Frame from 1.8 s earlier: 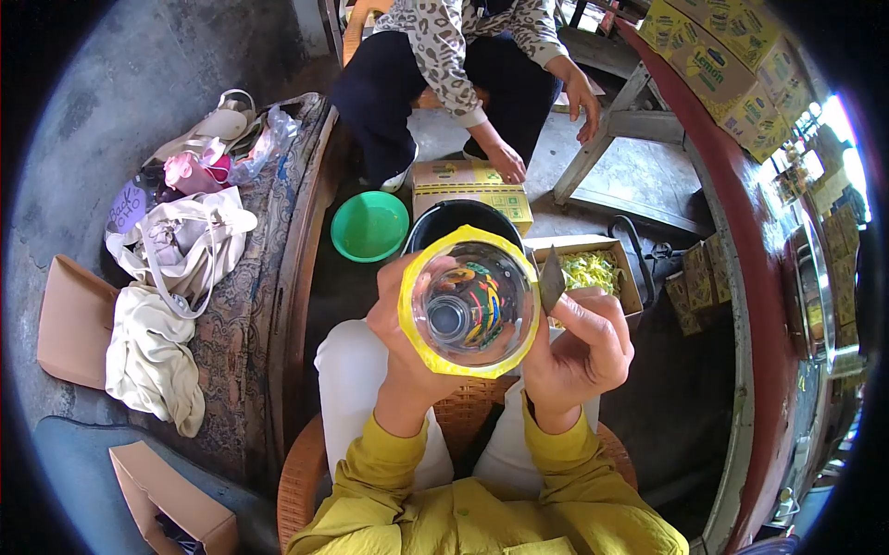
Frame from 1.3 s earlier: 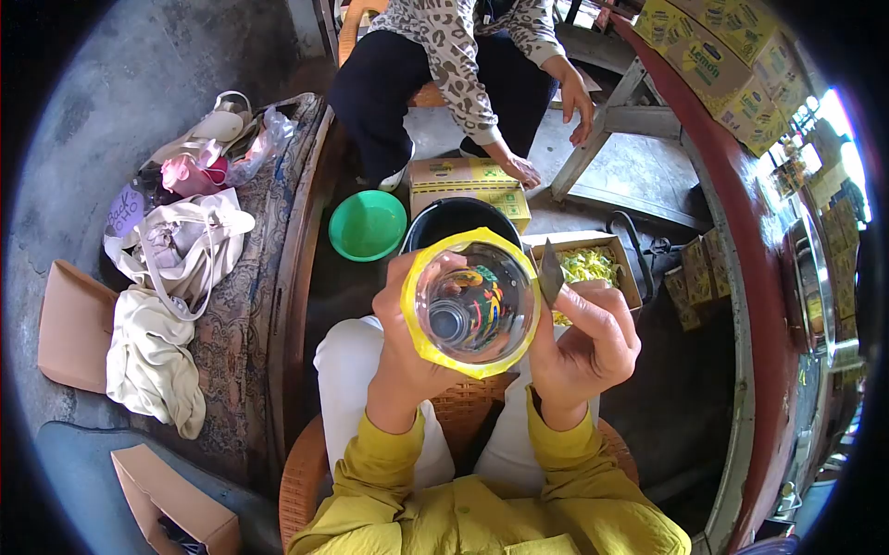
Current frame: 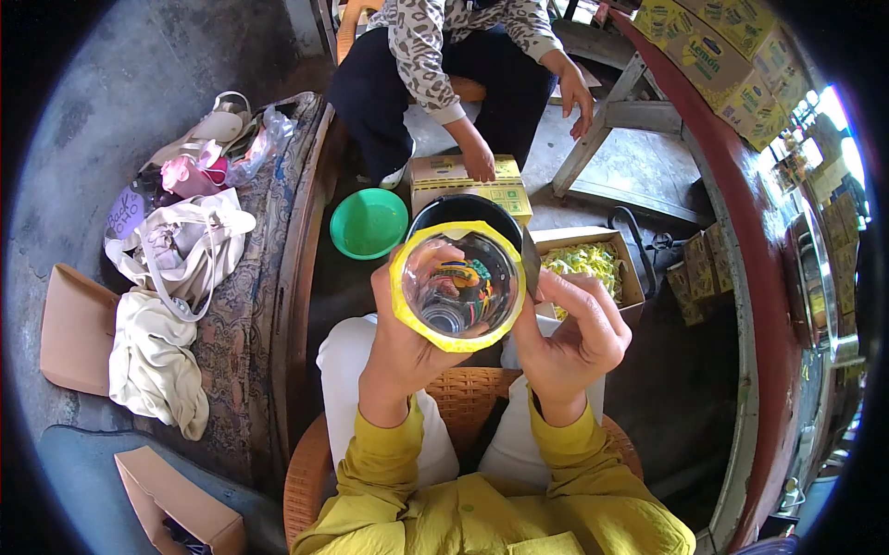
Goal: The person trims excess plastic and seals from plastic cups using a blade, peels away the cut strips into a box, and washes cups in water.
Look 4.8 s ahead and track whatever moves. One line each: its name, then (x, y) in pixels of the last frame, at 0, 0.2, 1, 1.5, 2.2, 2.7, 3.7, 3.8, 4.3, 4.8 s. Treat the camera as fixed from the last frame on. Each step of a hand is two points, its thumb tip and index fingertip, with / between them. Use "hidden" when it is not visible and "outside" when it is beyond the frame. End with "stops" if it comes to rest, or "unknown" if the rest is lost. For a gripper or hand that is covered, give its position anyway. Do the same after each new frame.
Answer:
clear plastic cup with yellow rim: (457, 286) (471, 295) (458, 273) (465, 280) (482, 295) (481, 309) (462, 277) (460, 277) (465, 288) (469, 302)
flat metal blade: (531, 264) (538, 255) (541, 276) (540, 269) (554, 257) (544, 261) (534, 274) (532, 273) (538, 267) (543, 276)
left hand: (495, 339)/(423, 244) (502, 345)/(438, 252) (490, 328)/(447, 230) (496, 326)/(450, 238) (509, 346)/(478, 253) (498, 360)/(482, 262) (496, 323)/(450, 234) (494, 323)/(449, 237) (504, 333)/(461, 248) (498, 354)/(471, 264)
right hand: (519, 283)/(538, 270) (526, 281)/(544, 264) (532, 294)/(552, 285) (531, 287)/(550, 272) (542, 282)/(563, 264) (537, 286)/(554, 265) (528, 299)/(543, 277) (525, 298)/(543, 277) (525, 295)/(543, 280) (526, 300)/(550, 288)

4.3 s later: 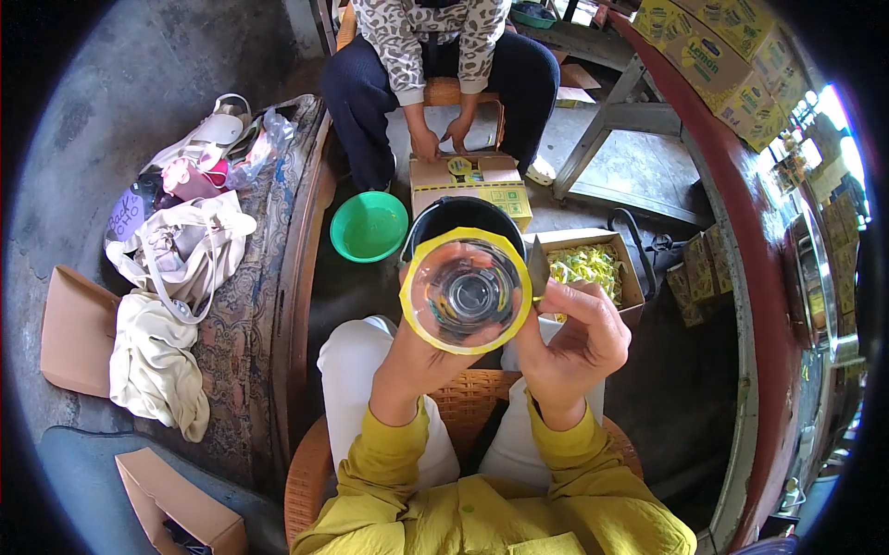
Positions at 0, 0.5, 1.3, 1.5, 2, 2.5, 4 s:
clear plastic cup with yellow rim: (465, 291) (469, 305) (461, 310) (453, 305) (478, 329) (455, 305) (454, 305)
flat metal blade: (538, 271) (543, 279) (529, 279) (524, 287) (531, 280) (531, 287) (525, 290)
left hand: (504, 336)/(461, 251) (499, 356)/(472, 267) (506, 361)/(457, 265) (496, 353)/(442, 264) (507, 384)/(480, 283) (493, 359)/(459, 267) (492, 362)/(449, 264)

